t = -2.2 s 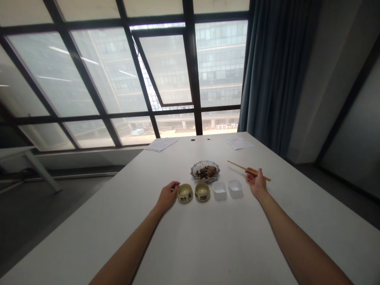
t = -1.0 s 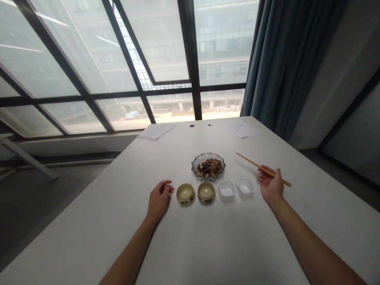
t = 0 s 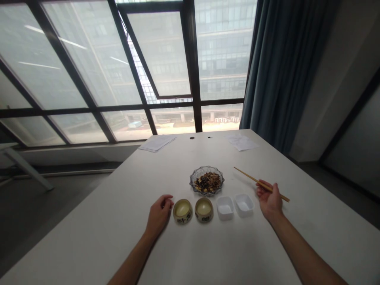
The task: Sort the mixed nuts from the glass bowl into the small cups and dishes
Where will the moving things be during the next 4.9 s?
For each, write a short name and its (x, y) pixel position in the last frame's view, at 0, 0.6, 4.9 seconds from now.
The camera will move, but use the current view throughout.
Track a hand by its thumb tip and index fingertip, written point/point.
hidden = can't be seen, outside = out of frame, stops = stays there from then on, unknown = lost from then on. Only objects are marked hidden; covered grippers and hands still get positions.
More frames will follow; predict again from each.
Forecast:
pair of wooden chopsticks: (262, 184) (261, 182) (230, 164)
left hand: (170, 198)/(173, 198) (171, 199)/(174, 198) outside
right hand: (274, 180)/(261, 181) (272, 180)/(260, 179) (225, 153)/(226, 164)

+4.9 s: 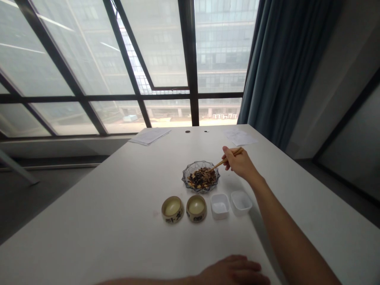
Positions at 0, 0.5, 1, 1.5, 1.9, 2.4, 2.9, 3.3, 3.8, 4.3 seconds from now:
pair of wooden chopsticks: (227, 159) (226, 159) (225, 162) (223, 163) (229, 158) (244, 169) (242, 159) (219, 168) (212, 176) (206, 180)
reddish-brown nut: hidden hidden hidden hidden (210, 173) (221, 197) (215, 210) stops
right hand: (221, 147)/(222, 160) (220, 147)/(221, 160) (219, 150)/(220, 164) (217, 150)/(219, 163) (226, 142)/(225, 158) (230, 149)/(238, 170) (231, 143)/(233, 159) (212, 156)/(215, 171) (202, 170)/(211, 181) (197, 174)/(208, 184)

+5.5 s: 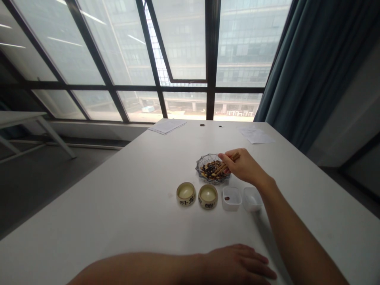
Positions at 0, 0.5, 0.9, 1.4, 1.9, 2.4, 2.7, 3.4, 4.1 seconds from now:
pair of wooden chopsticks: (226, 165) (220, 170) (213, 176) (222, 164) (235, 154) (221, 164) (222, 164) (243, 161) (237, 170)
tan oval nut: hidden hidden (191, 182) (186, 197) stops
dark raisin: hidden hidden hidden hidden hidden hidden hidden (208, 179) (208, 198)

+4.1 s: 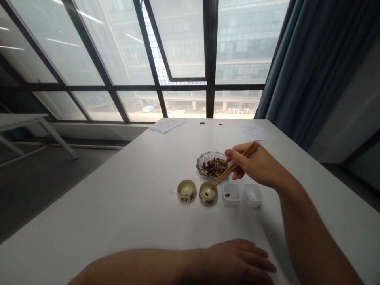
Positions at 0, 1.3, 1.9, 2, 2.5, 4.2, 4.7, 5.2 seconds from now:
pair of wooden chopsticks: (235, 165) (227, 160) (216, 165) (216, 165) (218, 163) (274, 156) (281, 153) (290, 149)
right hand: (221, 151)/(226, 165) (216, 152)/(223, 166) (209, 157)/(217, 170) (208, 158)/(216, 170) (211, 152)/(214, 165) (259, 142)/(259, 160) unknown

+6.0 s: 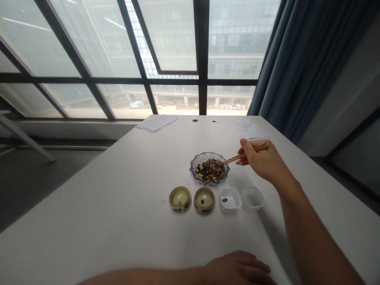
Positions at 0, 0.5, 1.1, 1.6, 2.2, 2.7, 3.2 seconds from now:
pair of wooden chopsticks: (245, 154) (241, 156) (240, 155) (242, 155) (266, 175) (253, 157) (217, 165)
small thin dark seed: hidden hidden hidden (224, 167) (240, 219) stops
right hand: (236, 139)/(239, 155) (231, 144)/(233, 155) (231, 144)/(234, 155) (235, 139)/(237, 154) (245, 159)/(252, 176) (239, 142)/(242, 155) (209, 155)/(209, 167)

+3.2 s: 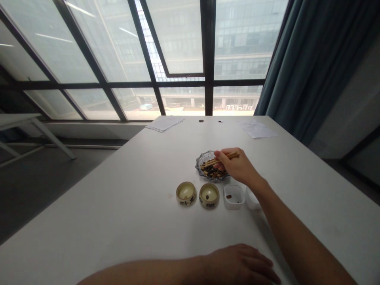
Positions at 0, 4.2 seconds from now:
pair of wooden chopsticks: (220, 160) (255, 148)
right hand: (213, 151)/(214, 162) (247, 130)/(245, 147)

